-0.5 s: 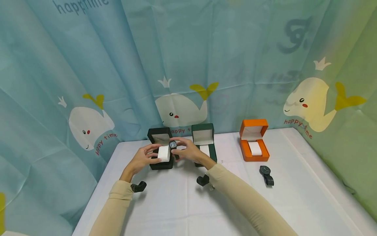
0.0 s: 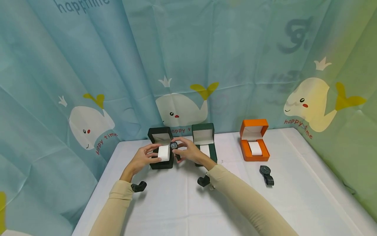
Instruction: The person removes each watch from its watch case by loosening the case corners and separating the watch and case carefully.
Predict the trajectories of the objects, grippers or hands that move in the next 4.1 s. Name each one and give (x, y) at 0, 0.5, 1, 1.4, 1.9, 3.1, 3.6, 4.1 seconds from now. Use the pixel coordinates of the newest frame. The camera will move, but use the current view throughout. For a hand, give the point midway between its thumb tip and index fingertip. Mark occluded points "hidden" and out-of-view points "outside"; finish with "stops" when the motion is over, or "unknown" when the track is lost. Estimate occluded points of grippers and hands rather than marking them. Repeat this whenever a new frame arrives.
black wristwatch: (174, 147) (174, 147) (174, 147) (174, 147) (172, 149) (161, 163) (160, 171) (160, 172)
right hand: (172, 146) (172, 148) (172, 148) (172, 149) (169, 151) (158, 165) (156, 172) (156, 174)

